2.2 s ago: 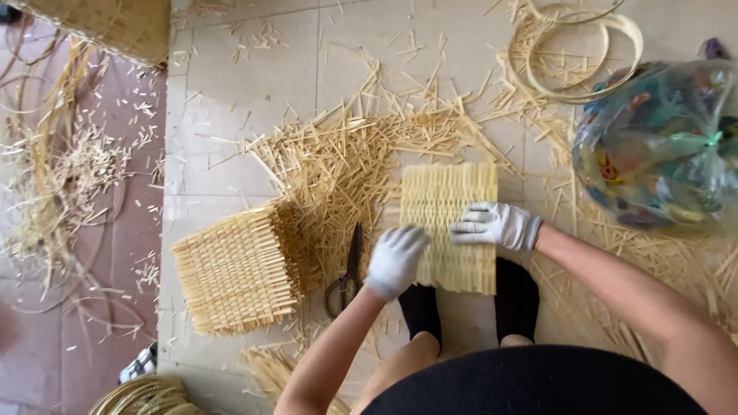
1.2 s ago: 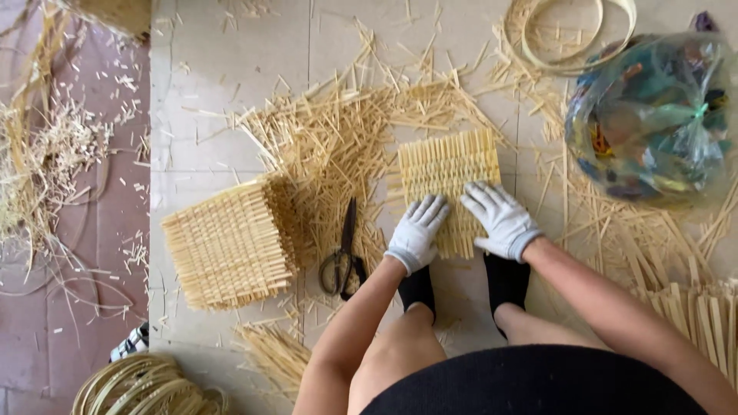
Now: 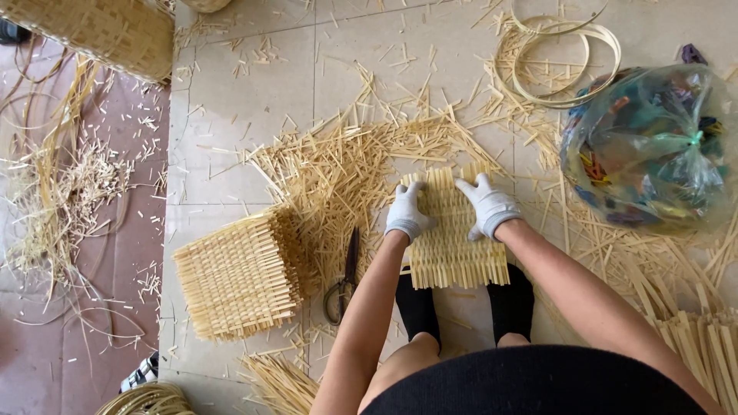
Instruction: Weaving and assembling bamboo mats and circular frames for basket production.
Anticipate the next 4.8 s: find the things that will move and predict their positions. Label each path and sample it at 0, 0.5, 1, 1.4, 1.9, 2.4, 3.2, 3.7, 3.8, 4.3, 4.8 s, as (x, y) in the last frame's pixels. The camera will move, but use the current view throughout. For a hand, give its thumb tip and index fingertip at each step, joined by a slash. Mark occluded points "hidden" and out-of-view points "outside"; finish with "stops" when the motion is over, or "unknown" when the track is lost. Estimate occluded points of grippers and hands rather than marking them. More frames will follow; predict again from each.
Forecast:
woven bamboo mat: (453, 227) (453, 215) (454, 209) (462, 229) (464, 239) (462, 228) (451, 229) (446, 226) (451, 227) (467, 229) (442, 239)
thin bamboo ring: (558, 9) (558, 9) (558, 9) (558, 9) (558, 9) (558, 9) (558, 9) (558, 9) (558, 9) (573, 32) (493, 15)
left hand: (435, 225)/(425, 186) (443, 237)/(446, 210) (451, 261)/(456, 224) (460, 266)/(462, 229) (477, 289)/(462, 233) (439, 233)/(420, 219) (431, 242)/(445, 222) (437, 236)/(441, 223) (441, 233)/(444, 220) (438, 231)/(436, 219) (439, 250)/(432, 238)
right hand: (473, 242)/(459, 180) (472, 234)/(467, 206) (474, 238)/(470, 213) (438, 212)/(438, 182) (437, 219)/(444, 182) (484, 235)/(507, 221) (471, 232)/(490, 217) (546, 100)/(544, 89) (537, 94)/(534, 52) (504, 107)/(519, 86) (485, 99)/(487, 97)

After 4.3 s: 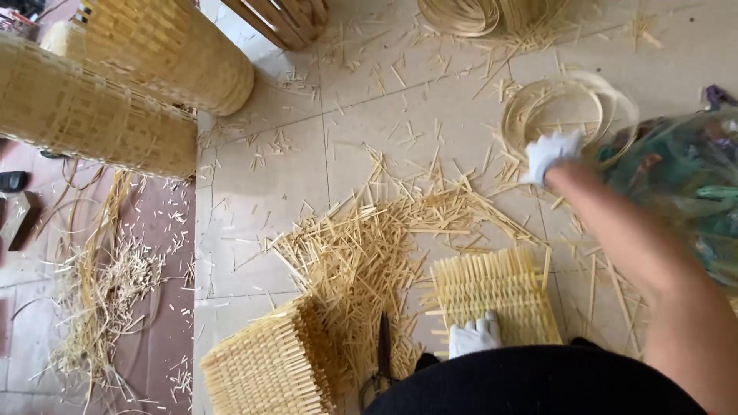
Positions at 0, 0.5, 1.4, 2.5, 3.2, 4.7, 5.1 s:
woven bamboo mat: (496, 307) (471, 320) (478, 313) (479, 311) (484, 330) (488, 349) (483, 347)
thin bamboo ring: (590, 120) (501, 163) (478, 369) (474, 370) (481, 385) outside (461, 409)
left hand: (464, 310)/(461, 295) (468, 332)/(459, 317) (430, 311)/(425, 294) (433, 314)/(429, 290) (441, 321)/(436, 306) (456, 319)/(463, 301) (444, 314)/(448, 301)
right hand: (521, 176)/(534, 152) (502, 184)/(504, 179) (518, 300)/(521, 287) (520, 299)/(519, 278) (528, 317)/(526, 296) (488, 285)/(496, 286) (464, 291)/(465, 284)

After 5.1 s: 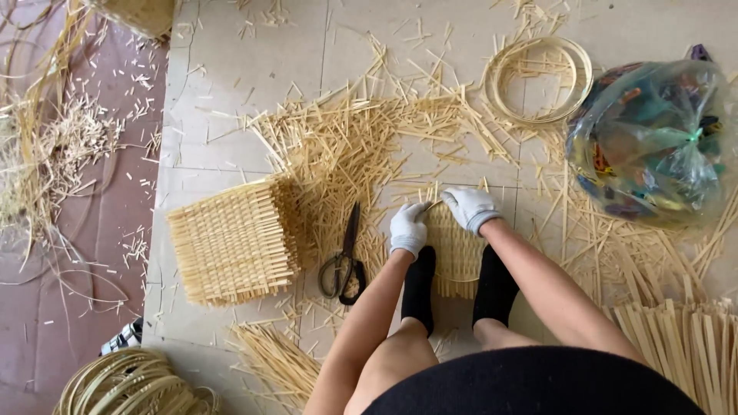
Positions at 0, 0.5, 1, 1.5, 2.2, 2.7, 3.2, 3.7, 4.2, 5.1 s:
woven bamboo mat: (452, 244) (454, 242) (463, 245) (469, 228) (459, 249) (458, 259) (457, 260) (457, 262) (457, 262) (456, 194)
thin bamboo ring: (452, 240) (454, 238) (463, 240) (474, 228) (459, 255) (458, 259) (457, 260) (457, 262) (457, 262) (457, 196)
left hand: (422, 212)/(428, 201) (425, 213)/(417, 200) (469, 274)/(471, 289) (439, 240)/(436, 245) (447, 225)/(439, 197) (446, 223)/(457, 216) (448, 221)/(453, 215) (432, 235)/(432, 225) (433, 233)/(436, 226) (441, 208)/(438, 191)
right hand: (444, 193)/(445, 190) (442, 194)/(448, 191) (409, 214)/(432, 219) (473, 166)/(481, 190) (474, 229)/(470, 219) (475, 228)/(471, 217) (464, 212)/(469, 216) (452, 216)/(454, 216) (451, 213)/(455, 217) (468, 196)/(473, 180)

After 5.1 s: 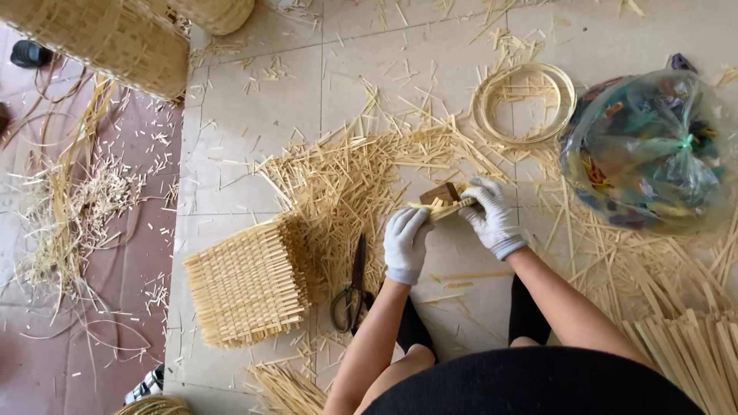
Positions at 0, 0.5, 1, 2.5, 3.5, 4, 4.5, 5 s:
woven bamboo mat: (447, 209) (452, 227) (458, 229) (451, 209) (465, 212) (475, 205) (466, 207) (476, 207)
thin bamboo ring: (449, 211) (452, 230) hidden hidden (467, 215) (477, 211) (469, 212) (479, 214)
round wooden mold with block handle: (439, 196) (446, 211) (456, 229) (451, 207) (452, 203) (458, 208) (450, 202) (459, 206)
black scissors: (355, 289) (355, 289) (355, 289) (350, 283) (425, 258) (427, 268) (429, 258) (432, 261)
left hand: (432, 223)/(427, 207) (422, 239)/(431, 231) (420, 283)/(417, 262) (356, 311)/(341, 297) (440, 263)/(431, 257) (439, 274)/(433, 268) (439, 267)/(433, 266) (447, 266)/(440, 264)
right hand: (461, 211)/(464, 194) (473, 240)/(474, 222) (441, 251)/(443, 207) (498, 227)/(480, 217) (479, 217)/(461, 201) (480, 219)/(470, 173) (471, 219)/(466, 162) (487, 215)/(472, 185)

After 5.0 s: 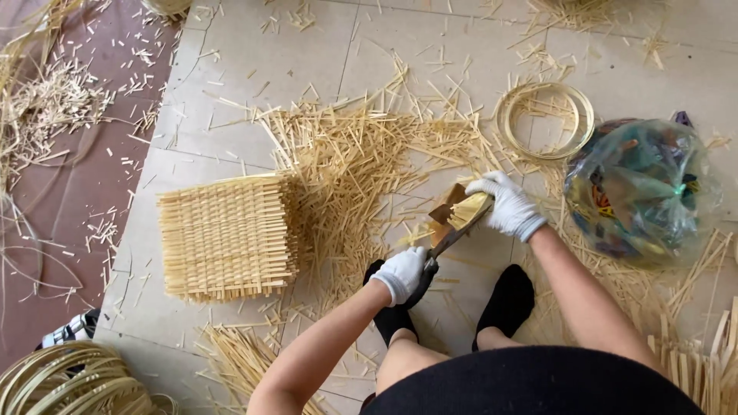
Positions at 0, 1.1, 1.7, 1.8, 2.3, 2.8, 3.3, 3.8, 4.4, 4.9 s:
woven bamboo mat: (467, 214) (469, 212) (473, 205) (472, 210) (469, 212) (473, 215) (471, 222) stops
round wooden mold with block handle: (451, 210) (456, 205) (457, 201) (454, 205) (455, 204) (463, 206) (460, 213) stops
black scissors: (432, 256) (433, 253) (420, 260) (425, 262) (424, 258) (433, 263) (433, 262) (432, 268) stops
left hand: (433, 265)/(423, 262) (432, 264)/(422, 261) (419, 272)/(407, 270) (426, 273)/(418, 268) (428, 271)/(422, 273) (433, 272)/(423, 272) (430, 273)/(422, 270) (430, 280)/(419, 279) (422, 284)/(414, 282) (430, 281)/(419, 280)
right hand: (475, 224)/(469, 193) (481, 217)/(468, 180) (472, 221)/(478, 170) (470, 227)/(470, 180) (473, 226)/(478, 172) (472, 236)/(486, 186) (477, 232)/(475, 188) (482, 233)/(486, 204) (475, 235)/(481, 196) (477, 237)/(482, 206)

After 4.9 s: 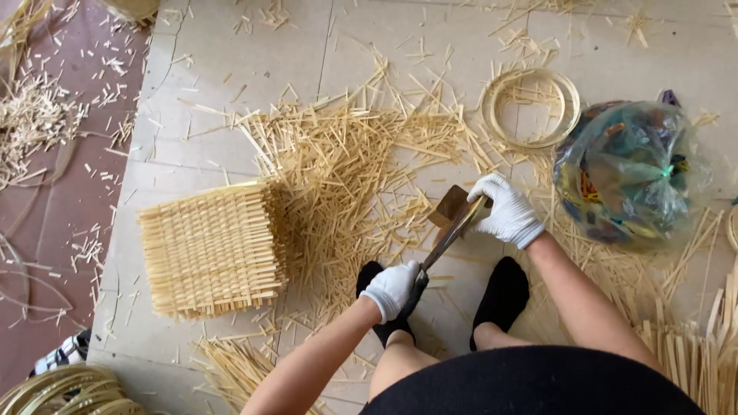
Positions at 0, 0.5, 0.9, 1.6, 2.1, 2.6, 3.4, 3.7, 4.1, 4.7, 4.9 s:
woven bamboo mat: (466, 219) (479, 213) (482, 222) hidden hidden hidden hidden (437, 271) (427, 261) (433, 251) (429, 273)
thin bamboo ring: (467, 220) (480, 214) (482, 222) hidden hidden hidden hidden (428, 264) (427, 261) (433, 251) (429, 273)
round wooden mold with block handle: (454, 210) (469, 207) (473, 213) (477, 212) (433, 251) (430, 258) (430, 253) (416, 238) (328, 204) stops
black scissors: (424, 267) (425, 265) (400, 259) (336, 232) (350, 232) stops
left hand: (424, 277)/(414, 277) (426, 275)/(416, 272) (394, 278)/(388, 275) (334, 247)/(315, 243) (408, 220)/(409, 223) (416, 218)/(416, 221) (449, 266)/(449, 251) (427, 241)/(421, 223) (390, 224)/(390, 223) (400, 222)/(397, 222) (406, 236)/(398, 236)
right hand: (469, 230)/(472, 199) (484, 223)/(491, 189) (495, 216)/(497, 183) (509, 236)/(501, 208) (452, 223)/(455, 218) (452, 223)/(445, 225) (447, 231)/(447, 229) (449, 233)/(447, 229) (424, 221)/(423, 219) (466, 221)/(463, 214) (440, 239)/(442, 236)

